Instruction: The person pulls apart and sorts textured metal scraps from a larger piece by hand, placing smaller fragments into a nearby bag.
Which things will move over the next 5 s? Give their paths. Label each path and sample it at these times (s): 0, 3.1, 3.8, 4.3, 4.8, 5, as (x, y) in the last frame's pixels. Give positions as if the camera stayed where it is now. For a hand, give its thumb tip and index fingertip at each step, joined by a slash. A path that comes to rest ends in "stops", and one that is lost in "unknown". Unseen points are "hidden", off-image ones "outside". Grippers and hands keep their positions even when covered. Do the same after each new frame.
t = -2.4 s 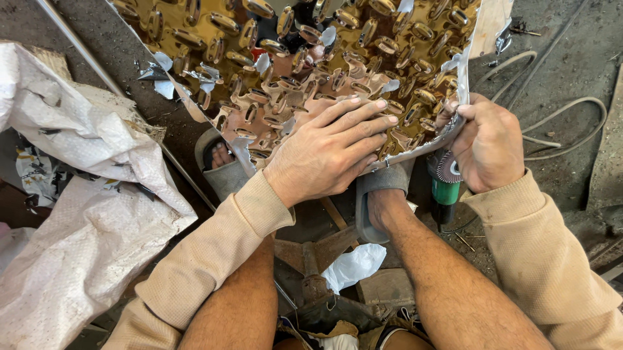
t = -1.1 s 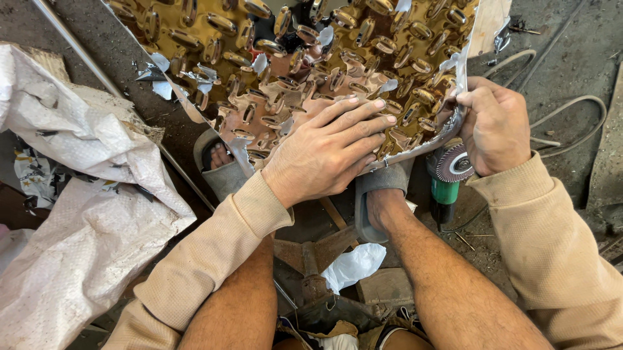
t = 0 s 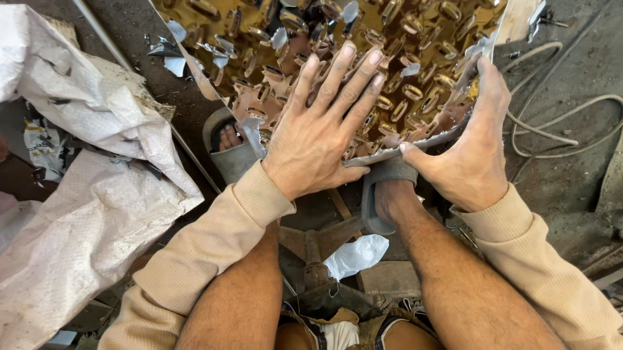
gold textured metal sheet: (336, 53) (372, 121) (367, 111) (364, 107) (365, 107) (361, 104)
right hand: (402, 141)/(483, 60) (395, 133)/(446, 113) (406, 137)/(468, 71) (388, 132)/(466, 66) (399, 136)/(471, 63) (414, 134)/(477, 63)

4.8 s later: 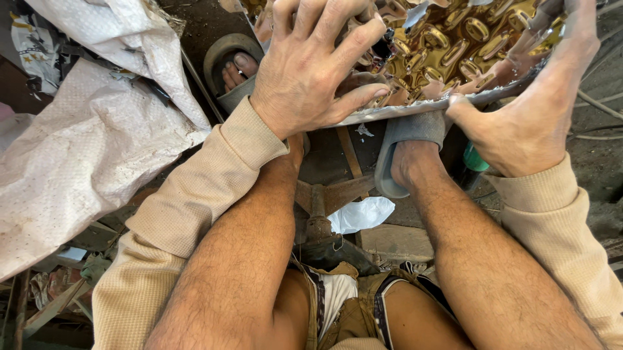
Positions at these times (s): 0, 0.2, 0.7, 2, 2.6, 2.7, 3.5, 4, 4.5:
gold textured metal sheet: (417, 43) (412, 38) (413, 36) (408, 21) (406, 21) (407, 21) (405, 21) (407, 22) (416, 19)
left hand: (391, 86)/(378, 26) (393, 84)/(378, 26) (391, 87)/(375, 28) (388, 77)/(371, 35) (388, 75)/(367, 38) (389, 75)/(368, 38) (390, 74)/(369, 38) (374, 64)/(367, 38) (301, 80)/(259, 33)
right hand: (447, 87)/outside (466, 87)/outside (462, 88)/outside (600, 68)/(578, 53) (501, 84)/(564, 20) (507, 86)/(566, 20) (475, 94)/(579, 5) (496, 81)/(558, 16) (602, 11)/(572, 10)

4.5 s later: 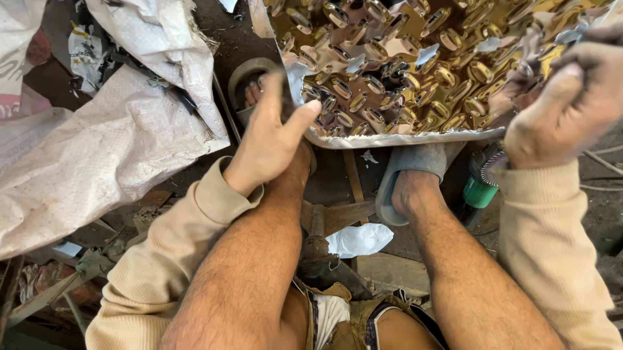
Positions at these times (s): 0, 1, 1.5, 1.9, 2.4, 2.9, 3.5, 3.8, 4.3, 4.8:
gold textured metal sheet: (423, 60) (414, 41) (415, 46) stops
left hand: (317, 102)/(284, 59) (291, 99)/(304, 83) (291, 108)/(304, 86) (293, 107)/(305, 89) (297, 111)/(305, 85) (294, 108)/(304, 82) (300, 112)/(303, 77) (299, 116)/(296, 72) (301, 118)/(282, 41) (290, 112)/(288, 46)
right hand: (581, 70)/(558, 67) (531, 59)/(551, 32) (529, 62)/(534, 41) (524, 67)/(548, 40) (523, 67)/(546, 35) stops

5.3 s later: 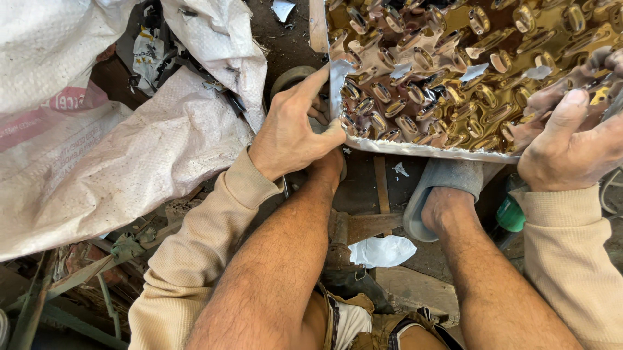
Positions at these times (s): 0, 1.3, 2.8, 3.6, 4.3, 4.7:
left hand: (337, 121)/(339, 62) (338, 119)/(338, 63) (347, 131)/(337, 62) (338, 131)/(344, 62) (361, 140)/(334, 62) (351, 138)/(337, 63)

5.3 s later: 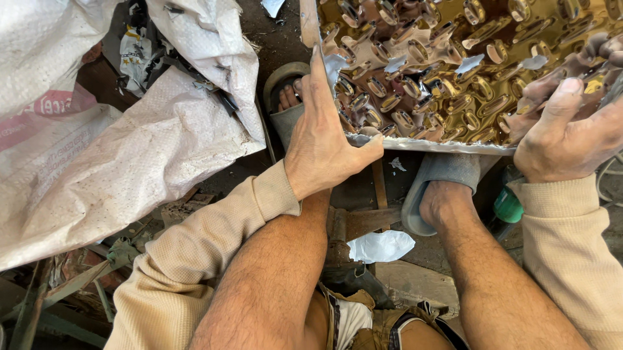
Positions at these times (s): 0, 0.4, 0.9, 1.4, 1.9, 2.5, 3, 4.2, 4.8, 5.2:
left hand: (380, 138)/(317, 49) (382, 141)/(319, 51) (374, 135)/(320, 51) (373, 131)/(321, 50) (379, 136)/(320, 51) (390, 142)/(316, 50) (341, 111)/(342, 76) (425, 132)/(448, 145) (407, 126)/(437, 141) (397, 123)/(423, 142)

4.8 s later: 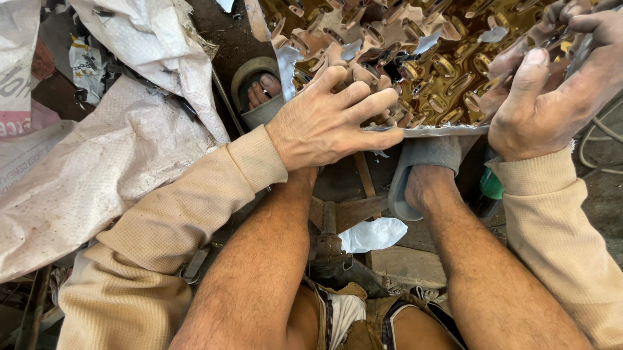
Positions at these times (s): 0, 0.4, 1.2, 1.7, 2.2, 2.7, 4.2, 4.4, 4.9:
left hand: (370, 116)/(402, 129) (359, 114)/(388, 132) (352, 114)/(387, 132) (356, 118)/(370, 129) (354, 115)/(377, 129) (350, 115)/(374, 128) (348, 115)/(365, 130) (347, 125)/(354, 134) (341, 116)/(363, 129)

